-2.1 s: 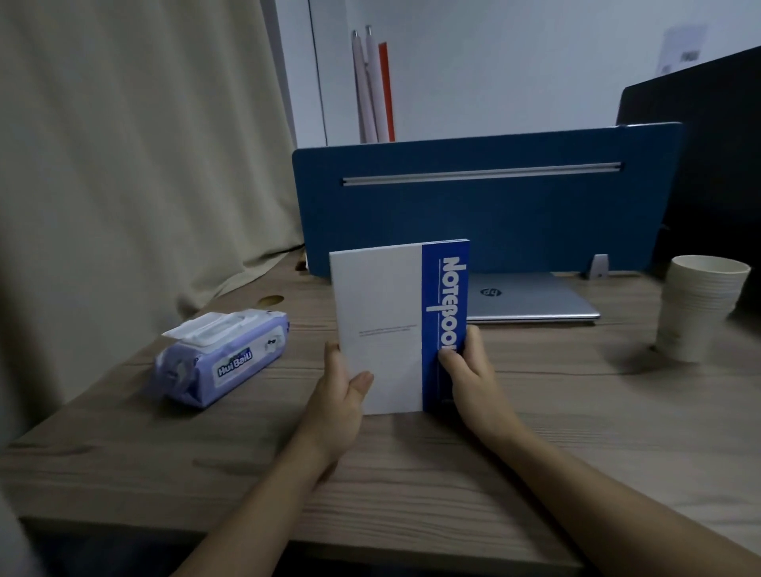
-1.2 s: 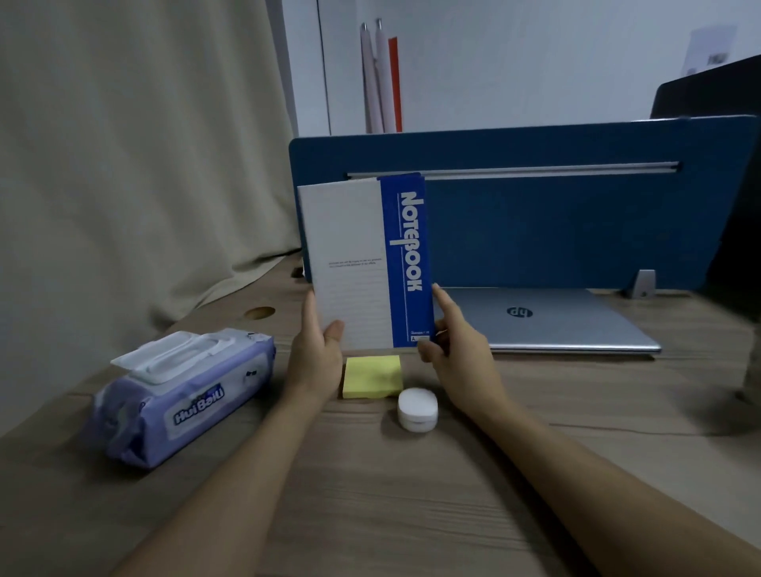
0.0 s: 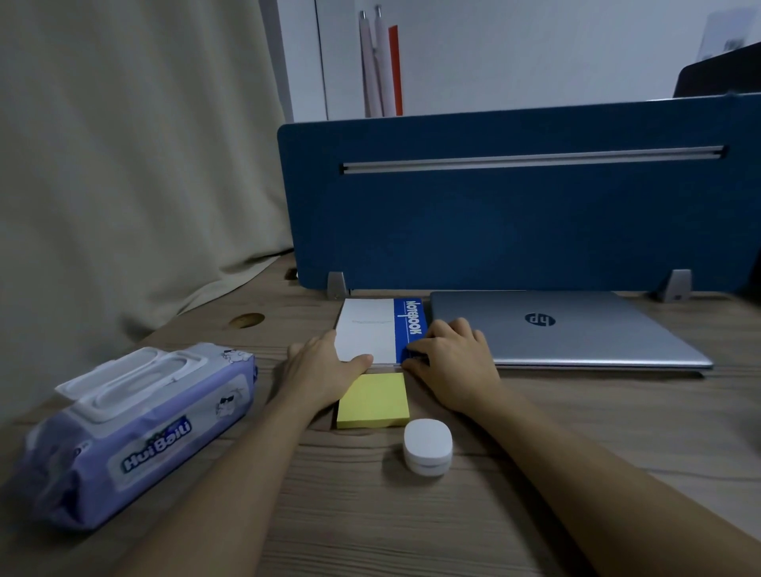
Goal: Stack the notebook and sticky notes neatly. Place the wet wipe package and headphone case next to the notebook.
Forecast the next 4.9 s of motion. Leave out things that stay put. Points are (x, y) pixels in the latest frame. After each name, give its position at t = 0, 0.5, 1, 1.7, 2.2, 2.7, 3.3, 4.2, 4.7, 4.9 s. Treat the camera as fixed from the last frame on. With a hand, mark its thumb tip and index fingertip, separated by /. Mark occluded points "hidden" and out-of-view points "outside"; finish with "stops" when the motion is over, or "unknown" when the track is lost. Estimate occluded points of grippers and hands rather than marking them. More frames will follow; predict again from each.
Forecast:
purple wet wipe package: (143, 431) (143, 431) (143, 431) (143, 431) (143, 431) (158, 410) (181, 387) (204, 378) (191, 391) (190, 398)
left hand: (367, 352)/(340, 336) (365, 355)/(338, 326) (352, 362)/(335, 334) (340, 458)/(337, 401) (92, 468)/(60, 421) (110, 400)/(82, 366) (153, 373)/(124, 321) (187, 391)/(189, 349) (174, 431)/(125, 369) (197, 461)/(159, 379)
right hand: (401, 355)/(405, 337) (403, 354)/(405, 336) (434, 369)/(430, 348) (447, 444)/(442, 406) (270, 494)/(272, 435) (237, 417)/(247, 372) (242, 381)/(258, 332) (246, 400)/(256, 342) (361, 406)/(354, 365) (386, 451)/(390, 407)

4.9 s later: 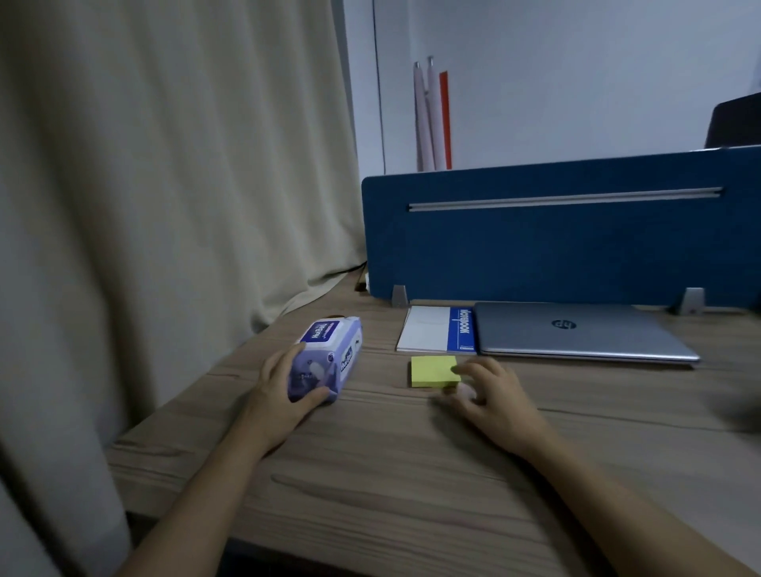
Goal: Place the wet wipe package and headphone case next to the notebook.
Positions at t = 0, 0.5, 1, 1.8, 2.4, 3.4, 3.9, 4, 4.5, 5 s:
purple wet wipe package: (326, 356) (352, 344) (385, 320) (390, 313) stops
white headphone case: (468, 389) (492, 376) (484, 357) (473, 359) stops
left hand: (331, 393)/(303, 346) (365, 382)/(336, 333) (397, 349)/(367, 313) (396, 336)/(372, 302) (410, 348)/(419, 331) (431, 336)/(424, 340) (429, 337)/(426, 338) (429, 336)/(427, 338) (428, 337)/(426, 341) (433, 356)/(429, 340)
right hand: (445, 394)/(447, 371) (475, 383)/(471, 368) (469, 361)/(465, 350) (460, 368)/(457, 346) (482, 338)/(475, 343) (486, 330)/(482, 344) (488, 330)/(480, 339) (488, 330)/(481, 338) (487, 330)/(481, 339) (477, 347)/(475, 340)

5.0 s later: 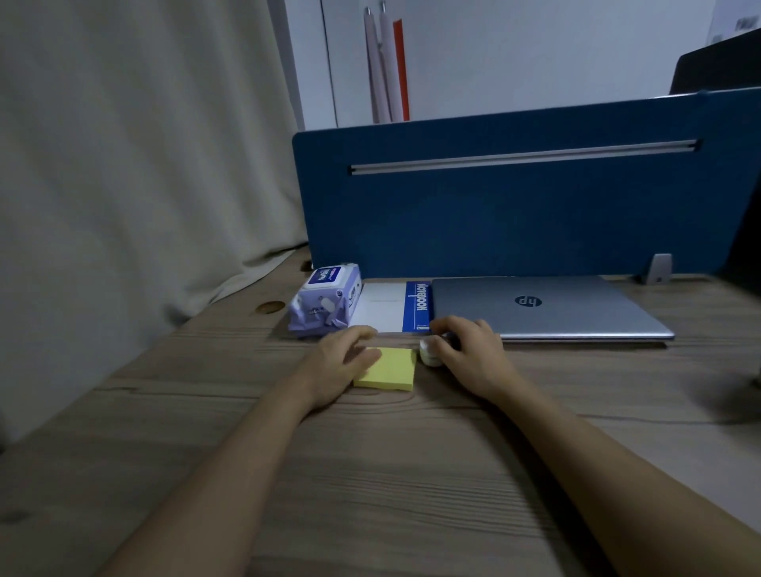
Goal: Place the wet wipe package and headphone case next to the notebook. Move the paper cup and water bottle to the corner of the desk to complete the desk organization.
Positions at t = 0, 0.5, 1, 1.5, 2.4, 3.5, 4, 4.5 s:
yellow sticky note pad: (388, 369) (388, 359) (396, 314) (406, 305) (396, 302) stops
white headphone case: (430, 351) (444, 344) (453, 307) (451, 299) (406, 316) stops
stack of paper cups: hidden outside outside outside outside outside outside (718, 299)
left hand: (379, 350)/(376, 329) (391, 384)/(371, 326) (402, 333)/(381, 296) (399, 310)/(395, 291) (371, 337)/(376, 322) (536, 396)/(542, 360) (538, 367)/(528, 328) (521, 340)/(513, 319)
right hand: (431, 336)/(429, 326) (433, 354)/(440, 336) (448, 315)/(451, 302) (448, 307)/(450, 293) (413, 314)/(413, 311) (681, 369)/(676, 361) outside (721, 332)/(751, 331)

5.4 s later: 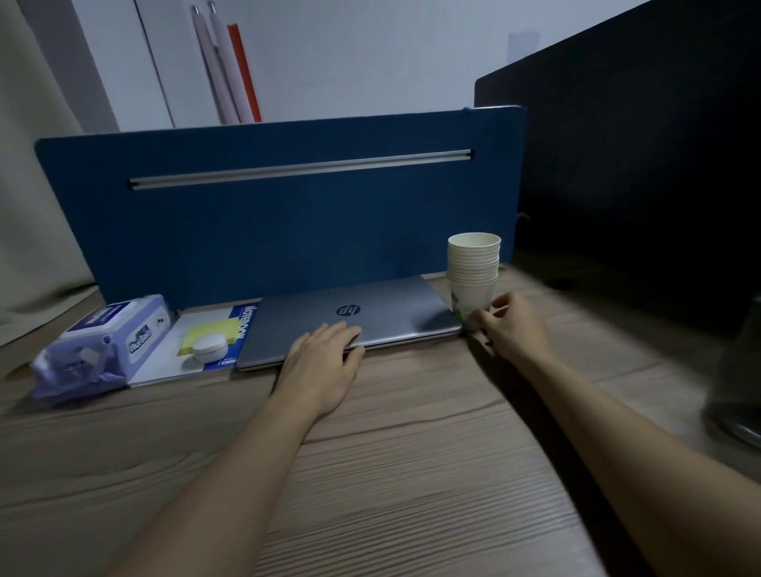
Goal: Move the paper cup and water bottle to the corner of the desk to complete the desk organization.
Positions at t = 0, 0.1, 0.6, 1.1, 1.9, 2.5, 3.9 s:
stack of paper cups: (473, 280) (470, 277) (449, 258) (439, 252) stops
dark sports water bottle: (737, 378) (737, 378) (737, 378) (737, 378) (737, 378) outside (521, 254)
left hand: (360, 343)/(357, 321) (366, 339)/(365, 318) (384, 325)/(383, 315) (385, 320)/(384, 319) (428, 404)/(427, 379) (468, 493)/(468, 460) (416, 333)/(421, 313)
right hand: (473, 311)/(490, 310) (469, 308)/(486, 307) (449, 289)/(462, 290) (442, 278)/(453, 283) (485, 342)/(488, 349) (734, 422)/outside (519, 294)/(545, 277)

